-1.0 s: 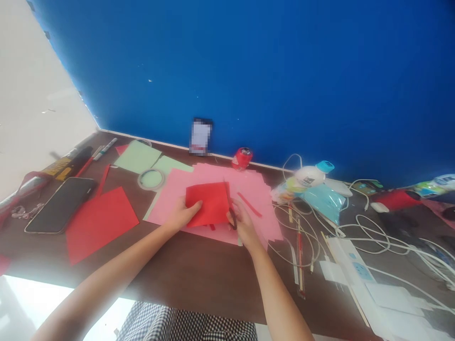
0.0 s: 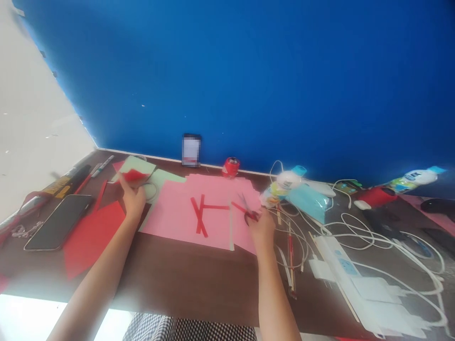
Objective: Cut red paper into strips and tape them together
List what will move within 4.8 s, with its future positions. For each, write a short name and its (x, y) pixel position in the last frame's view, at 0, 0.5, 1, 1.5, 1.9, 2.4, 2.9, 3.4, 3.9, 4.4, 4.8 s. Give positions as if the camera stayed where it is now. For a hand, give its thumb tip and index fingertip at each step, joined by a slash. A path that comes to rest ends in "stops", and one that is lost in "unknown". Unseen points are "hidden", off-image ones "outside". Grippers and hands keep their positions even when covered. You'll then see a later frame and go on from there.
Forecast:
small red paper sheet: (133, 176) (124, 183) stops
pink paper sheet: (191, 213) (191, 213) (191, 211) (193, 213) (192, 217) (195, 223) (198, 208) stops
white tape roll: (148, 191) (148, 191) (148, 191) (148, 191) (148, 191) (148, 191) (148, 191) (132, 196) (160, 199) (198, 208) (198, 208)
red paper strip: (200, 217) (200, 217) (200, 217) (200, 217) (200, 217) (200, 217) (200, 217) (190, 194) (194, 226) (183, 230) (183, 230)
left hand: (143, 188)/(122, 175) (163, 203)/(163, 187) (183, 227)/(173, 206) (188, 240)/(181, 214) (182, 244)/(177, 221) (195, 261)/(191, 235) (214, 235)/(205, 221) (140, 202)/(146, 194) (171, 210)/(176, 196) (202, 225)/(208, 221) (200, 226)/(208, 220)
right hand: (249, 215)/(254, 209) (233, 216)/(229, 210) (213, 219)/(207, 217) (222, 213)/(218, 209) (229, 202)/(229, 203) (218, 194)/(215, 192) (212, 205)/(205, 196) (197, 194)/(190, 194) (197, 232)/(190, 226) (208, 218)/(206, 207) (205, 220)/(207, 205)

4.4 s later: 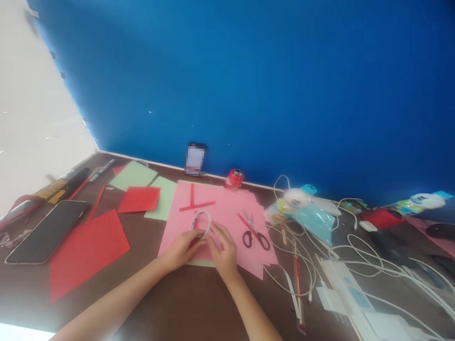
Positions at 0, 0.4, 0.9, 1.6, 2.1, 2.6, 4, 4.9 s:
white tape roll: (201, 224) (201, 225) (210, 233) (202, 233) (208, 243) (207, 240) (212, 236) (205, 232)
left hand: (204, 242)/(209, 237) (201, 243)/(210, 236) (203, 248)/(206, 243) (203, 252)/(210, 238) (203, 252)/(209, 245) (201, 251)/(210, 239) stops
right hand: (210, 235)/(209, 223) (208, 237)/(210, 220) (223, 227)/(220, 221) (213, 238)/(209, 225) (217, 236)/(214, 225) (216, 237)/(212, 225) (224, 232)/(222, 220) (213, 243)/(209, 236)

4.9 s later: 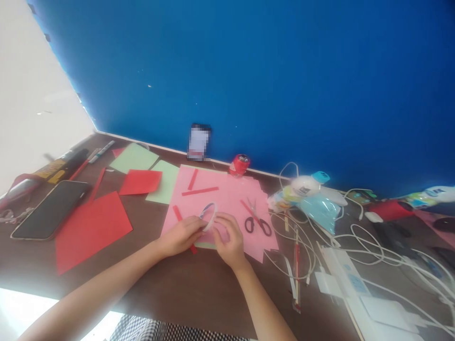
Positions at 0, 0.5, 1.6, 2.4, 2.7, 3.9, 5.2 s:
white tape roll: (208, 217) (212, 222) (213, 224) (212, 221) (212, 222) (211, 228) (208, 233)
left hand: (202, 231)/(209, 227) (200, 229)/(214, 222) (201, 230)/(214, 227) (203, 229)/(214, 224) (207, 231)/(218, 219) (206, 231)/(219, 229) (209, 233)/(220, 227)
right hand: (216, 227)/(212, 220) (219, 230)/(212, 226) (219, 231)/(213, 227) (219, 231)/(212, 220) (221, 232)/(212, 223) (221, 234)/(213, 230) (218, 233)/(213, 230)

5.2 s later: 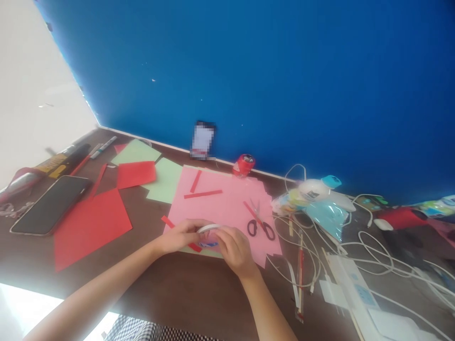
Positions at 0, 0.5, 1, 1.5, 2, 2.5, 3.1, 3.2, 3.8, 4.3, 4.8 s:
white tape roll: (208, 236) (208, 239) (208, 240) (207, 240) (207, 239) (210, 237) (209, 231) (209, 231) (209, 236) (195, 215) (207, 217)
left hand: (210, 236)/(221, 230) (206, 240)/(216, 240) (205, 243)/(212, 244) (205, 242)/(210, 243) (205, 240)/(210, 241) (205, 234)/(214, 232) (205, 239)/(217, 231) (205, 240)/(217, 233) (206, 248)/(223, 232) (195, 218)/(200, 197) (203, 235)/(215, 224)
right hand: (219, 236)/(214, 232) (218, 240)/(210, 234) (217, 237)/(210, 236) (215, 238)/(208, 234) (218, 236)/(211, 235) (240, 221)/(239, 217) (247, 220)/(250, 207) (226, 229)/(226, 216) (210, 241)/(204, 243) (226, 230)/(221, 231) (228, 227)/(227, 211)

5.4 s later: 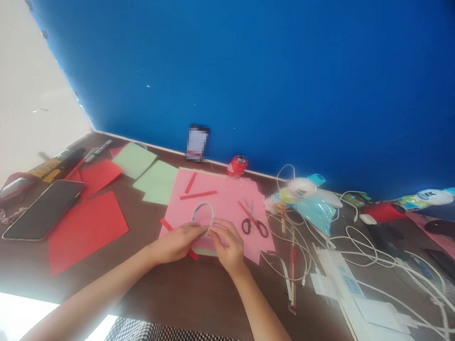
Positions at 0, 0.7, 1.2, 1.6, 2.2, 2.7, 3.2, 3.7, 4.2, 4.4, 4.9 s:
white tape roll: (203, 219) (203, 219) (203, 217) (219, 236) (234, 249) (228, 258) (215, 271) (214, 267) (217, 268) (212, 265) (210, 268)
red paper strip: (179, 240) (179, 240) (179, 240) (181, 244) (182, 242) (188, 218) (193, 216) (203, 216) (189, 216) (197, 228) (201, 237)
left hand: (197, 242)/(214, 233) (196, 244)/(211, 229) (198, 236)/(212, 230) (183, 229)/(188, 219) (178, 236)/(175, 231) (190, 212)/(189, 213) (195, 218)/(200, 209) (196, 227)/(202, 205) (182, 204)/(179, 194) (190, 212)/(191, 207) (201, 226)/(203, 227)
right hand: (214, 232)/(209, 227) (215, 233)/(210, 233) (210, 234)/(206, 232) (231, 224)/(231, 222) (239, 220)/(240, 221) (228, 222)/(226, 223) (210, 233)/(209, 238) (209, 227)/(207, 231) (207, 231)/(207, 233) (210, 230)/(209, 233) (203, 228)/(203, 234)

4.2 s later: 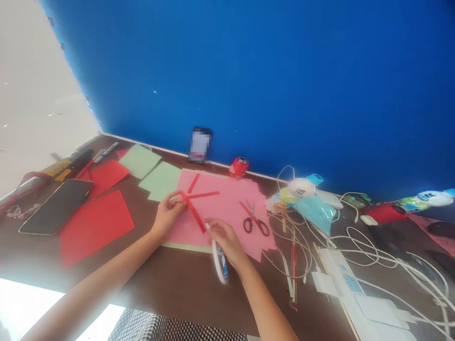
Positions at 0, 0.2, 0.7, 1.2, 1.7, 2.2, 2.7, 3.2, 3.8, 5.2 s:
white tape roll: (220, 262) (215, 259) (214, 262) (213, 261) (214, 261) (211, 261) (211, 262) (207, 256) (206, 254) (205, 251)
red paper strip: (193, 212) (202, 223) (205, 232) (206, 230) (207, 231) (203, 229) (203, 225) stops
left hand: (186, 202)/(183, 193) (194, 209)/(195, 205) (204, 222)/(207, 224) (205, 225)/(209, 230) (204, 227)/(209, 231) (199, 223)/(200, 233) (194, 216)/(199, 222) (196, 212)/(201, 216) (195, 210)/(200, 215) (202, 216)/(209, 222)
right hand: (210, 228)/(211, 230) (213, 226)/(212, 229) (207, 224)/(207, 230) (208, 223)/(207, 229) (206, 224)/(206, 230) (202, 227)/(202, 228) (202, 232)/(208, 234) (204, 227)/(203, 239) (205, 226)/(204, 238) (204, 223)/(202, 233)

